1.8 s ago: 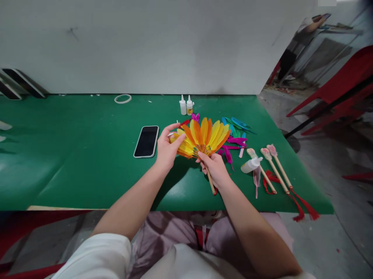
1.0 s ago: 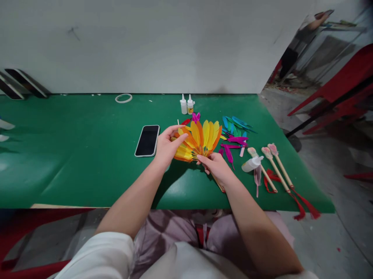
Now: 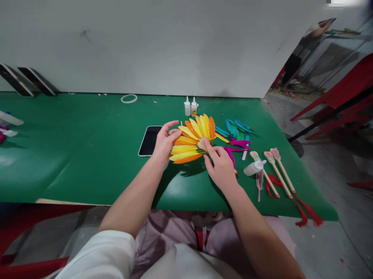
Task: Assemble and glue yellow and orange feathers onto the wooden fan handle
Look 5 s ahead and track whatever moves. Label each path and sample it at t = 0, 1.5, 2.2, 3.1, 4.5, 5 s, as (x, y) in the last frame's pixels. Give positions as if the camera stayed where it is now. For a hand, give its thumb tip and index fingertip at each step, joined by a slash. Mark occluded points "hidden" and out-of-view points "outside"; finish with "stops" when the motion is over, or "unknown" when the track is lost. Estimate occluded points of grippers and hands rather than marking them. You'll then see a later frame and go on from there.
yellow and orange feather fan with wooden handle: (197, 143) (203, 136) (206, 145) (213, 153) (211, 152) (193, 150)
left hand: (183, 131)/(178, 123) (184, 129)/(194, 128) (215, 151)/(212, 150) (219, 156)/(217, 156) (216, 157)/(216, 153) (194, 150)/(193, 149)
right hand: (207, 156)/(204, 141) (214, 151)/(216, 140) (245, 143)/(248, 132) (234, 151)/(233, 148) (261, 137)/(249, 136) (206, 163)/(200, 163)

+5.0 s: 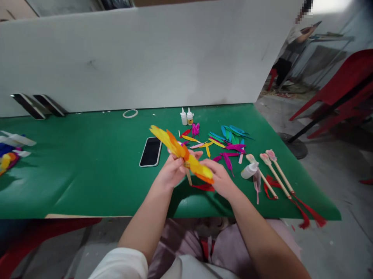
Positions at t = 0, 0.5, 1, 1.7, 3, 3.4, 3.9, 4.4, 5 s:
yellow and orange feather fan with wooden handle: (186, 157) (181, 158) (185, 160) (192, 186) (200, 202) (200, 202) (200, 202) (200, 201) (201, 196)
right hand: (200, 168)/(195, 169) (183, 183)/(189, 186) (190, 181)/(194, 185) (202, 204)/(201, 203) (207, 225)/(208, 215) (208, 225)/(208, 217) (209, 224)/(209, 217) (209, 224)/(208, 218) (209, 224)/(209, 214)

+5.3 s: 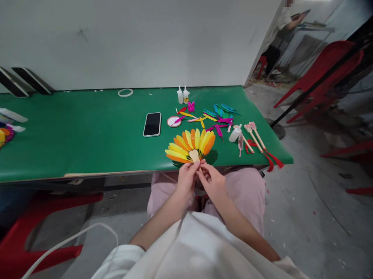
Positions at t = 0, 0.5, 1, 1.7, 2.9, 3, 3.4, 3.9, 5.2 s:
yellow and orange feather fan with wooden handle: (193, 151) (200, 154) (173, 144) (176, 129) (180, 143) (183, 144) (179, 146) (189, 140) (207, 126)
white squeeze glue bottle: (235, 134) (235, 134) (235, 134) (235, 131) (207, 103) (208, 102) (186, 109) (213, 106) (230, 117)
single magenta feather: (180, 119) (180, 119) (180, 119) (180, 119) (180, 119) (180, 119) (179, 119) (202, 115) hidden
small yellow feather: (186, 114) (186, 114) (186, 114) hidden (197, 109) stops
bunch of loose magenta and yellow feathers: (217, 124) (217, 124) (217, 124) (217, 124) (217, 122) (218, 121) (217, 115) (217, 123) (225, 122)
slim pale pink tweezers: (193, 120) (193, 120) (193, 120) (193, 120) hidden hidden hidden (206, 108) hidden
left hand: (201, 161)/(202, 161) (206, 166)/(204, 168) (179, 150)/(178, 154) (172, 134)/(177, 135) (175, 144)/(180, 149) (178, 144)/(183, 150) (174, 147)/(179, 154) (184, 142)/(188, 147) (195, 128)/(204, 117)
right hand: (201, 171)/(201, 167) (209, 164)/(209, 166) (212, 159)/(209, 160) (229, 135)/(233, 131) (199, 106)/(201, 105) (200, 104)/(202, 103) (180, 116)/(183, 112) (205, 111)/(209, 108) (230, 123)/(230, 120)

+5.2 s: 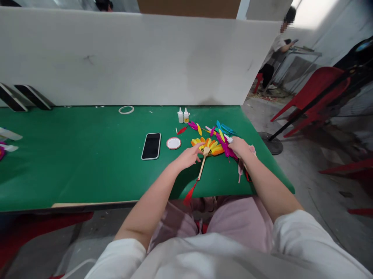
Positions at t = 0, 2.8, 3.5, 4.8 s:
left hand: (195, 155)/(204, 144) (157, 133)/(152, 117) (164, 141)/(153, 128) (155, 158)/(155, 152)
right hand: (230, 146)/(230, 143) (226, 136)/(230, 134) (226, 136)/(230, 134) (224, 139)/(228, 136)

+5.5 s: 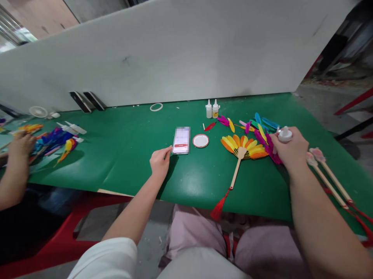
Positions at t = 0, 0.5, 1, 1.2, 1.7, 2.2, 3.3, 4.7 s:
yellow and orange feather fan with wooden handle: (242, 151) (242, 151) (242, 151) (242, 151) (242, 151) (242, 151) (242, 151) (231, 155)
white squeeze glue bottle: (285, 136) (286, 136) (287, 135) (290, 135) (242, 133) (235, 135) (183, 115) (183, 145)
slim pale pink tweezers: hidden hidden hidden hidden (231, 144) (223, 139) (227, 144) hidden
left hand: (171, 151)/(172, 148) (178, 153)/(182, 152) (209, 151)/(208, 158) (220, 148)/(222, 154) (214, 150)/(220, 147) (229, 160)/(223, 154) (172, 122)/(176, 118) (186, 140)/(180, 139)
right hand: (271, 136)/(279, 133) (273, 136)/(279, 133) (272, 135)/(278, 133) (274, 135)/(281, 132) (226, 136)/(233, 134) (221, 132)/(229, 133) (216, 151)/(223, 145) (233, 165)/(239, 166)

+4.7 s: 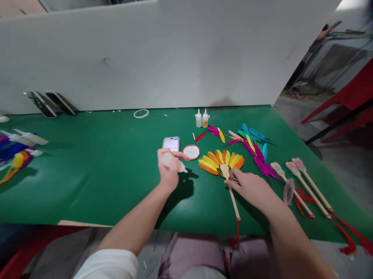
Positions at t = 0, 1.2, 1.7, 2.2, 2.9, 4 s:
yellow and orange feather fan with wooden handle: (224, 168) (211, 163) stops
white squeeze glue bottle: (173, 162) (175, 167) (174, 164) (180, 155) (177, 155) (187, 154)
slim pale pink tweezers: hidden (180, 175) (195, 152) (197, 150) (216, 127) (198, 139)
left hand: (177, 157)/(170, 155) (189, 167)/(185, 170) (178, 151)/(174, 160) (172, 143)/(181, 145) (168, 146)/(182, 145) (182, 153)/(194, 153)
right hand: (227, 180)/(232, 180) (182, 170)/(180, 174) (192, 151)/(191, 155) (197, 147)/(194, 151) (211, 126)/(205, 128) (185, 151)/(182, 138)

